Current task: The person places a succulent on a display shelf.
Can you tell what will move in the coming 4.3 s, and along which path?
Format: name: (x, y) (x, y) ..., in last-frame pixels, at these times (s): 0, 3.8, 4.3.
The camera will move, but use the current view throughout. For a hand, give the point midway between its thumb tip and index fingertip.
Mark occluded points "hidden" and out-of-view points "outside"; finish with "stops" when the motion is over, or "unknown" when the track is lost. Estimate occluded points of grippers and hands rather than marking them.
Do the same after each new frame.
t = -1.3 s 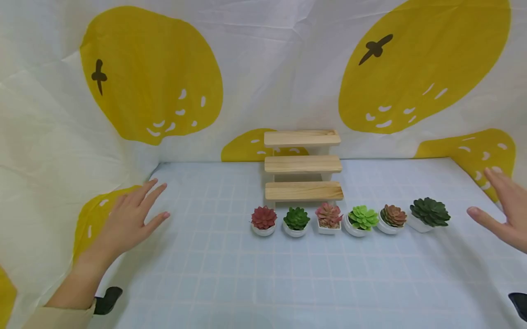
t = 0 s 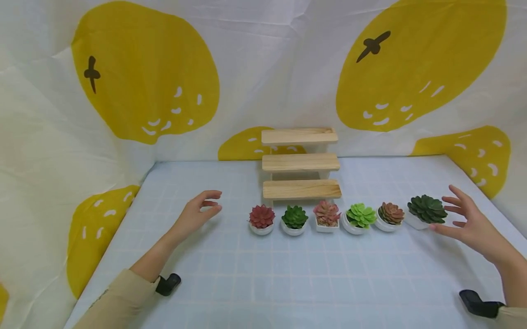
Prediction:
large dark green succulent in white faceted pot: (425, 212) (421, 175) (404, 153)
left hand: (219, 201) (264, 188) (264, 188)
right hand: (442, 204) (428, 179) (417, 154)

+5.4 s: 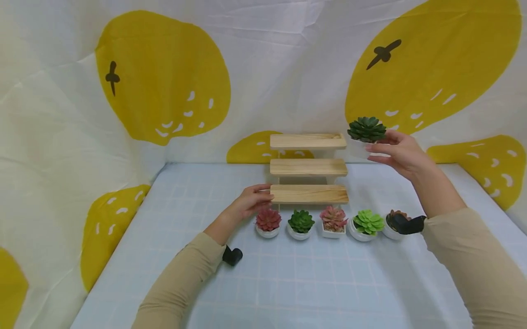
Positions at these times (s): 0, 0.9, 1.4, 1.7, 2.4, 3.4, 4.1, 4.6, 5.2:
large dark green succulent in white faceted pot: (366, 136) (315, 127) (294, 126) stops
right hand: (374, 137) (322, 128) (302, 127) (296, 128) (300, 130) (347, 138) (392, 175) (412, 193) (414, 210)

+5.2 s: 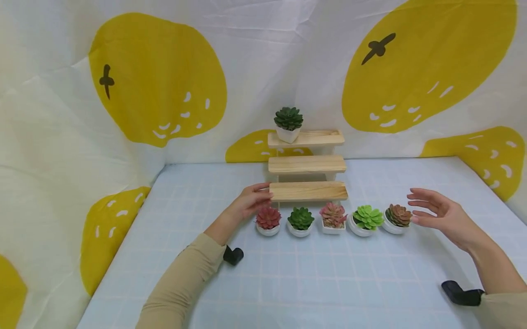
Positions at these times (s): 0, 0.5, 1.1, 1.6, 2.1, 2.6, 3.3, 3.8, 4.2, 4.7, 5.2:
reddish-brown succulent in round white pot: (397, 218) (397, 218) (398, 219) (397, 217) (396, 217) (396, 216) (397, 205) (396, 187) (391, 165) (373, 149) (353, 135)
right hand: (412, 204) (404, 212) (401, 219) (399, 221) (398, 219) (397, 218) (398, 206) (400, 187) (395, 165) (374, 148) (354, 135)

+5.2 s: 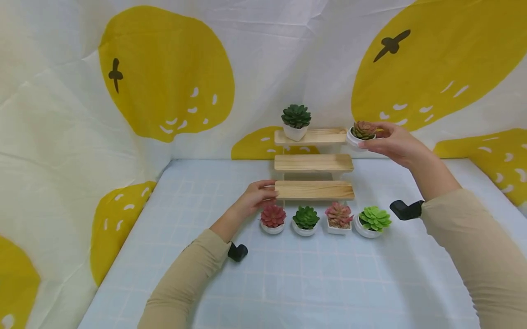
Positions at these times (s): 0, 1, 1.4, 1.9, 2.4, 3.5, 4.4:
reddish-brown succulent in round white pot: (362, 134) (333, 127) stops
right hand: (364, 134) (335, 124) (333, 123) (334, 123) (341, 128) (380, 181) (378, 220)

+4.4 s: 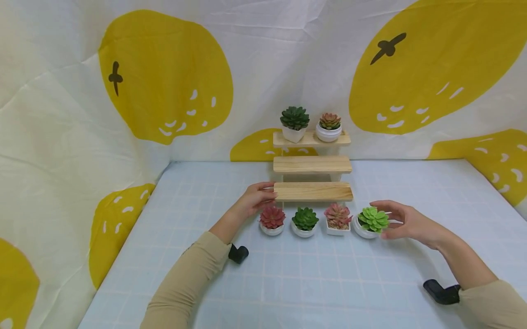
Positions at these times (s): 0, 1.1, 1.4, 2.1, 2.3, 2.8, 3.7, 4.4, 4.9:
lime green succulent in round white pot: (371, 222) (372, 219) (372, 214) (375, 201) (372, 195) (360, 181) (323, 156) (305, 154) (300, 155)
right hand: (377, 220) (372, 220) (373, 216) (377, 201) (375, 195) (361, 180) (321, 158) (303, 155) (298, 156)

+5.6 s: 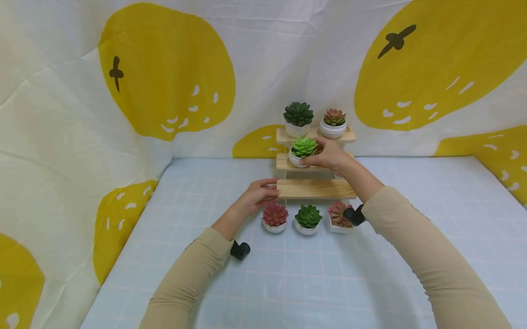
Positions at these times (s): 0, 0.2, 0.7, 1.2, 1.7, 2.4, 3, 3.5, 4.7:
pink succulent in square white pot: (340, 218) (340, 218) (340, 218) (340, 218) (340, 218) (340, 218) (340, 218) (342, 218) (349, 205)
right hand: (303, 154) (303, 153) (317, 153) (332, 165) (346, 184) (355, 209) (348, 221) (347, 222) (355, 208)

